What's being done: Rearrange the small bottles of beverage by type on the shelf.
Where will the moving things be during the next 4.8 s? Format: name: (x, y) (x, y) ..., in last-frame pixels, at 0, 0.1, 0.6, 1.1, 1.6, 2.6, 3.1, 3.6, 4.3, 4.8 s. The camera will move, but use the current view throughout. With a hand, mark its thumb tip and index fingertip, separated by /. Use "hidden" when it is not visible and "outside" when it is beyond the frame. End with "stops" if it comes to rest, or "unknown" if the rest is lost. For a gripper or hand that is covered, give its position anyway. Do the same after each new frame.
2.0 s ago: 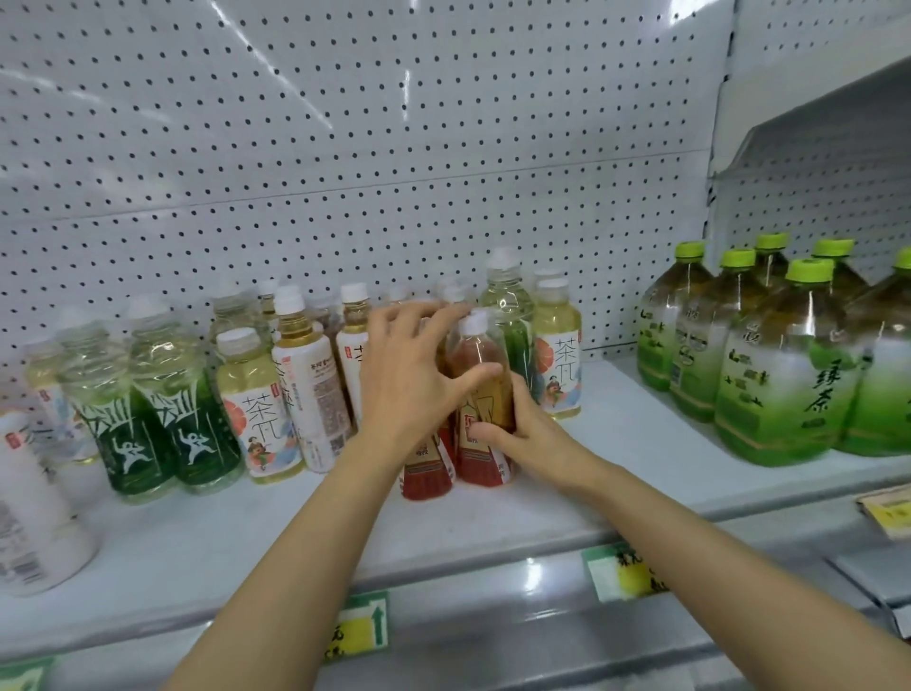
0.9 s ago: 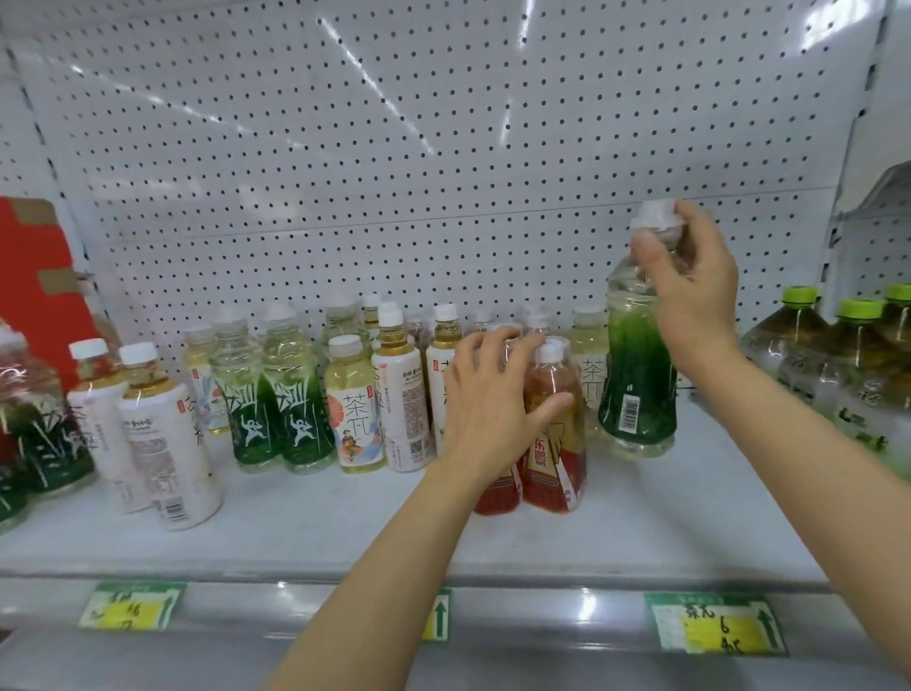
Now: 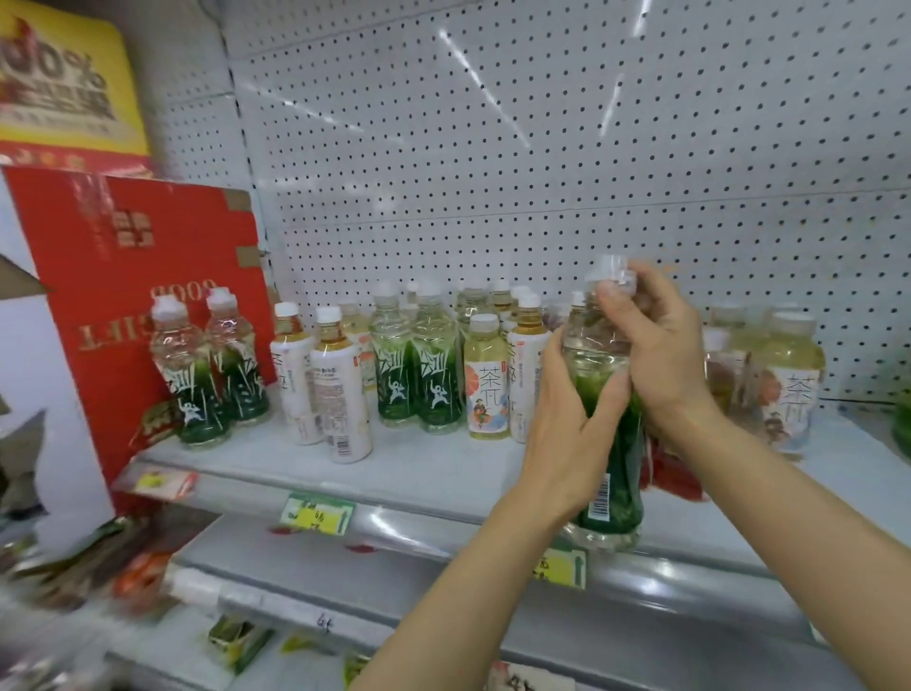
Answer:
small green drink bottle: (604, 413) (550, 413) (265, 407) (202, 368) (242, 373) (279, 363) (251, 343) stops
small green drink bottle: (393, 359) (393, 359) (393, 359) (393, 359) (393, 359) (408, 360) (389, 322) (324, 194) (203, 334) (201, 364)
white-label tea bottle: (295, 376) (295, 376) (295, 376) (295, 376) (295, 376) (295, 376) (295, 376) (308, 364) stops
left hand: (625, 367)/(572, 315) (567, 363)/(524, 316) (280, 370)/(259, 339) (238, 359)/(183, 330) (269, 395)/(219, 337) (288, 315)/(284, 278) (256, 331)/(243, 307) (338, 393)/(330, 363) (218, 390)/(149, 352) (210, 369)/(148, 332)
right hand: (598, 286)/(596, 275) (541, 291)/(545, 279) (326, 332)/(330, 314) (324, 369)/(358, 323) (335, 355)/(356, 325) (374, 302)/(389, 278) (368, 261)/(384, 234) (313, 80)/(312, 94) (199, 264)/(215, 242) (202, 312)/(233, 281)

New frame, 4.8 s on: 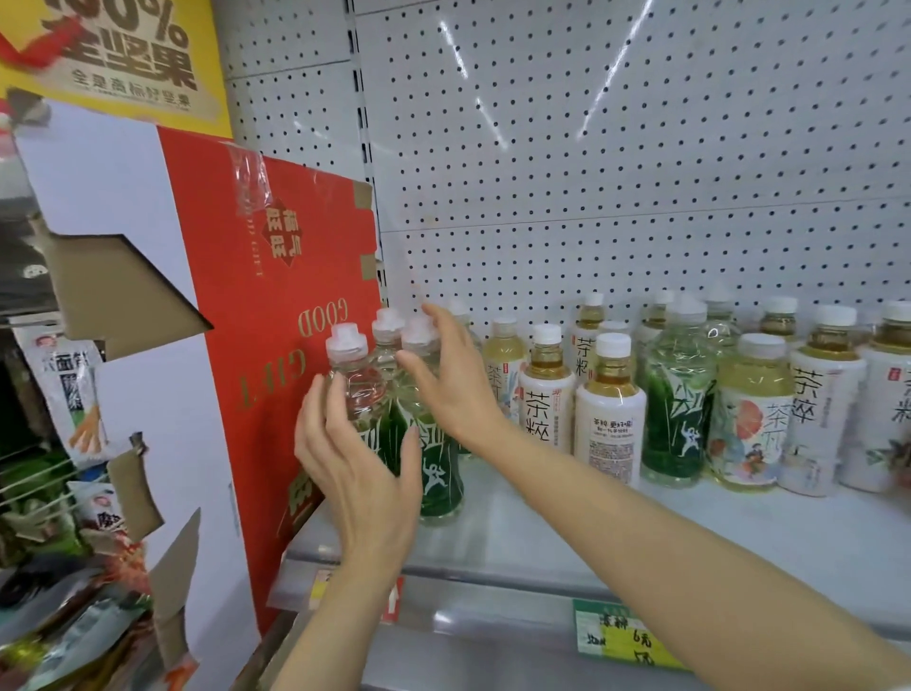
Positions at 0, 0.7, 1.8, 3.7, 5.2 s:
small green drink bottle: (427, 425) (470, 436) stops
yellow tea bottle with fruit label: (503, 368) (504, 376) (707, 225) outside outside
yellow tea bottle with fruit label: (642, 357) (642, 357) (642, 357) outside outside
left hand: (410, 427)/(332, 380) (523, 329)/(524, 307) (713, 124)/(679, 158) outside outside
right hand: (397, 347)/(423, 301) (575, 410)/(599, 328) (706, 244)/(702, 226) outside outside

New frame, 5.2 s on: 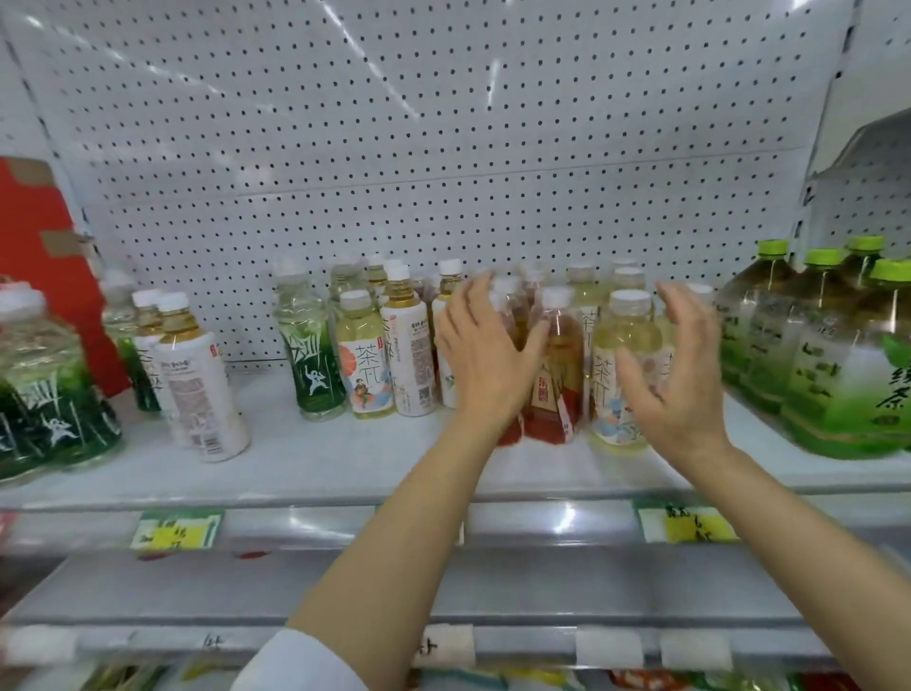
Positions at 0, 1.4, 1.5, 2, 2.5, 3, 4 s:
red and gold drink bottle: (508, 385) (396, 387) stops
white-label tea bottle: (408, 342) (408, 342) (408, 342) (379, 281) (210, 147) (262, 315) hidden
white-label tea bottle: (448, 328) (448, 328) (448, 328) (451, 308) (428, 176) (312, 195) (242, 325)
left hand: (544, 321)/(489, 274) (370, 261)/(359, 232) (402, 261)/(394, 235) (381, 226)/(387, 209) (195, 54)/(200, 38) (273, 262)/(274, 255) (222, 404)/(122, 313)
right hand: (621, 343)/(660, 282) (456, 247)/(469, 234) (453, 245)/(472, 227) (437, 268)/(452, 260) (436, 71)/(444, 66) (297, 77)/(302, 82) (210, 283)/(228, 274)

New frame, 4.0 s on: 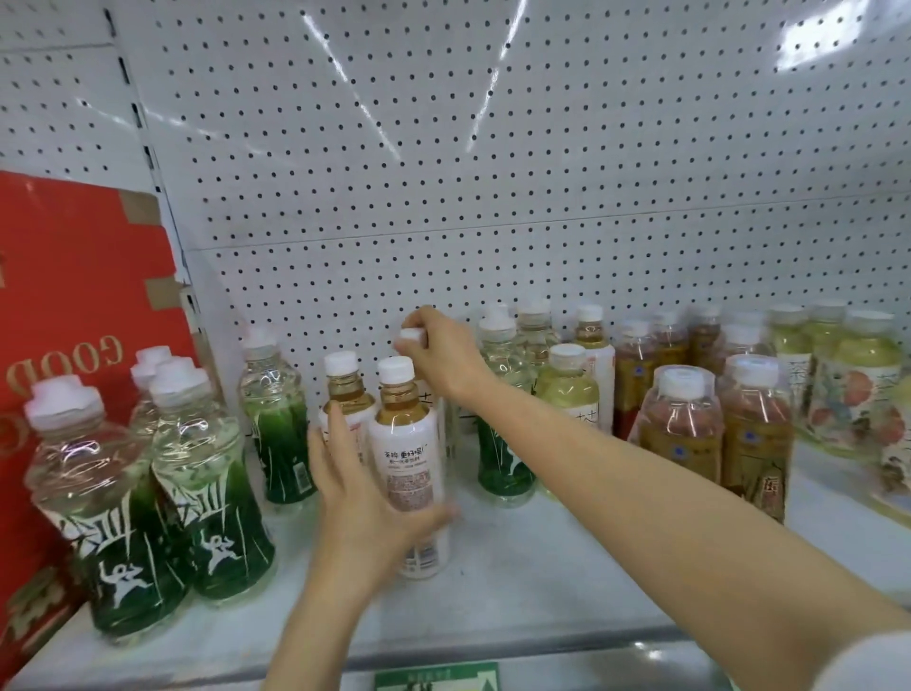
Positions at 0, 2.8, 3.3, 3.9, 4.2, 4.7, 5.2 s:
small green drink bottle: (505, 420) (383, 489) (291, 453) hidden hidden hidden hidden
small green drink bottle: (535, 339) (149, 357) (176, 482) (277, 482) stops
yellow tea bottle with fruit label: (568, 399) (568, 399) (568, 399) (568, 399) (568, 399) (568, 399) (568, 426)
white-label tea bottle: (424, 392) hidden hidden (453, 406) stops
left hand: (467, 506)/(328, 389) (15, 92)/(65, 140) (132, 324)/(148, 303) (268, 374)/(259, 356) (313, 447)/(249, 345) (510, 425)/(499, 371) (595, 412)/(558, 393)
right hand: (394, 342)/(405, 330) (320, 358)/(347, 313) (246, 355)/(279, 328) (265, 544)/(289, 443) (281, 533)/(308, 466) (498, 552)/(496, 526) (644, 555)/(632, 521)

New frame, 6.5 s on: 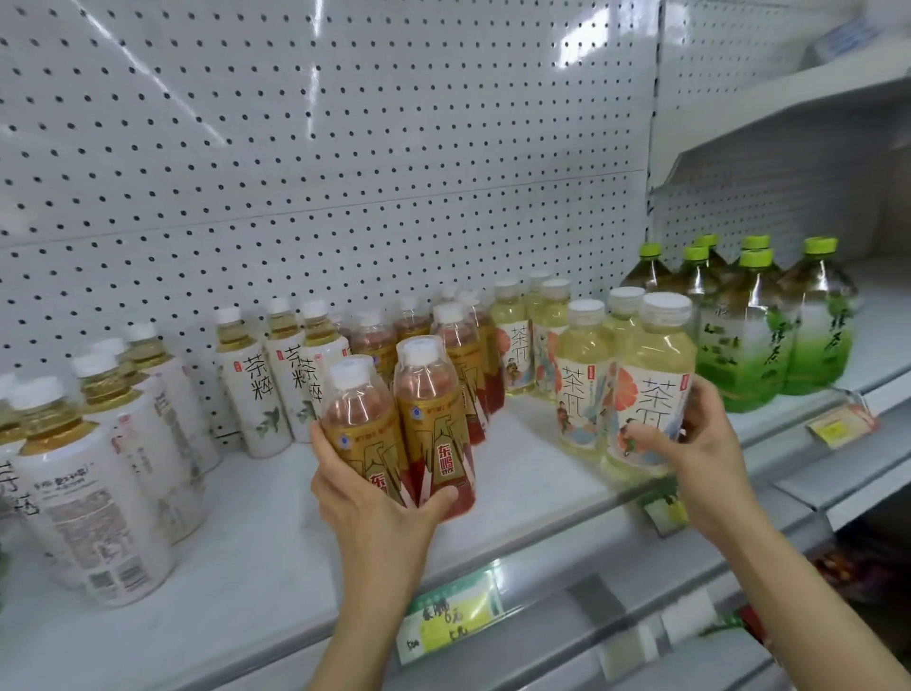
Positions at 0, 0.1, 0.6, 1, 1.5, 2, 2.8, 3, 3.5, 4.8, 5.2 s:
yellow tea bottle with fruit label: (652, 388) (658, 376) (625, 368) stops
red and gold drink bottle: (364, 439) (368, 434) (396, 433) (399, 434) (399, 446) stops
red and gold drink bottle: (433, 427) (433, 427) (433, 427) (461, 411) (464, 427) stops
red and gold drink bottle: (463, 363) (463, 363) (463, 363) (463, 363) (463, 363) (418, 348) (406, 341) stops
white-label tea bottle: (88, 496) (88, 496) (88, 496) (88, 496) (88, 496) (88, 496) (88, 496) (88, 496) (88, 496) (82, 492) (123, 479)
white-label tea bottle: (325, 356) (325, 356) (325, 356) (325, 356) (325, 356) (325, 356) (313, 399) (291, 415) (281, 434) (266, 410) (274, 421)
left hand: (457, 491)/(313, 422) (453, 486)/(317, 418) (444, 458)/(359, 396) (440, 468)/(365, 397) (420, 413)/(359, 350) (436, 456)/(384, 388) (342, 378)/(294, 356) (319, 396)/(272, 372) (313, 414)/(257, 383) (154, 534)/(77, 529) (194, 517)/(128, 505)
right hand: (626, 432)/(660, 374) (635, 419)/(663, 363) (589, 398)/(615, 354) (436, 433)/(455, 376) (484, 294)/(460, 308) (430, 322)/(416, 336) (433, 326)/(427, 302) (431, 314)/(420, 301) (350, 278)/(336, 248) (235, 451)/(285, 401) (240, 471)/(290, 413)

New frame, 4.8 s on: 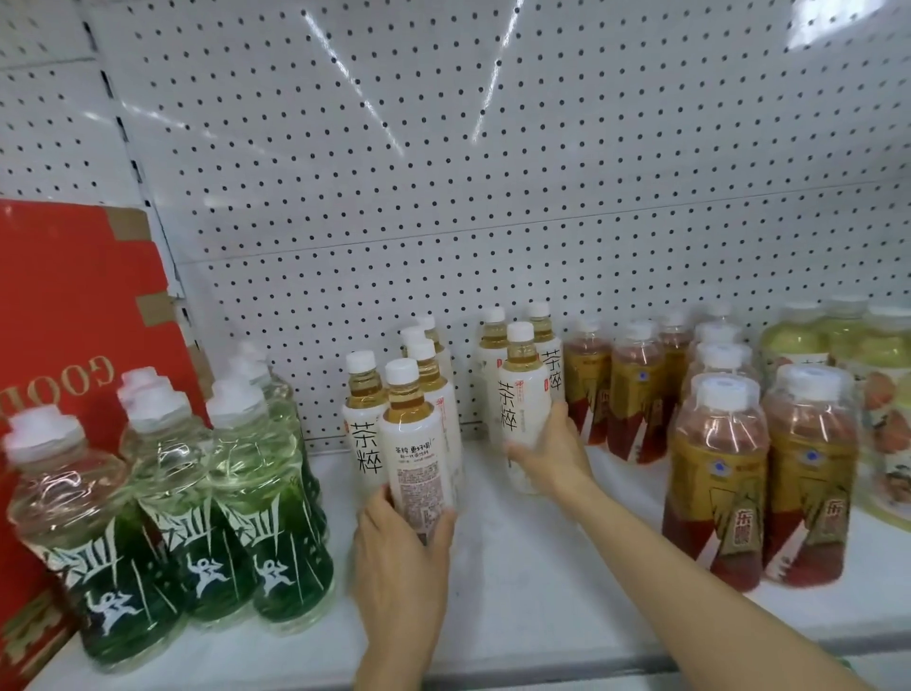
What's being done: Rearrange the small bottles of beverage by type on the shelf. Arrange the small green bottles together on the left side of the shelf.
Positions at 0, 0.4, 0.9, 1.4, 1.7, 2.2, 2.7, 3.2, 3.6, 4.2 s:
white-label tea bottle: (414, 342) (414, 342) (414, 342) (414, 342) (414, 342) (414, 342) (414, 342) (469, 411) stops
white-label tea bottle: (438, 406) (438, 406) (438, 406) (429, 430) (441, 429) (550, 456) (588, 448) (585, 443) (589, 460) (589, 460)
white-label tea bottle: (416, 459) (447, 454) (522, 417) (535, 375) stops
white-label tea bottle: (367, 427) (367, 427) (367, 427) (372, 436) (385, 438) (481, 460) (522, 459) stops
white-label tea bottle: (525, 409) (535, 422) (586, 395) (596, 350) stops
left hand: (451, 508)/(392, 487) (484, 501)/(424, 474) (548, 461)/(496, 447) (417, 456)/(340, 414) (424, 459)/(368, 423) (512, 498)/(466, 429) (463, 399)/(441, 387) (492, 424)/(464, 390) (455, 458)/(434, 423) (178, 531)/(63, 511)
right hand: (501, 444)/(541, 403) (510, 464)/(549, 416) (565, 439)/(621, 401) (437, 438)/(470, 373) (419, 432)/(460, 367) (519, 468)/(582, 399) (563, 462)/(636, 400) (561, 465)/(627, 400) (557, 493)/(614, 419) (213, 565)/(298, 454)

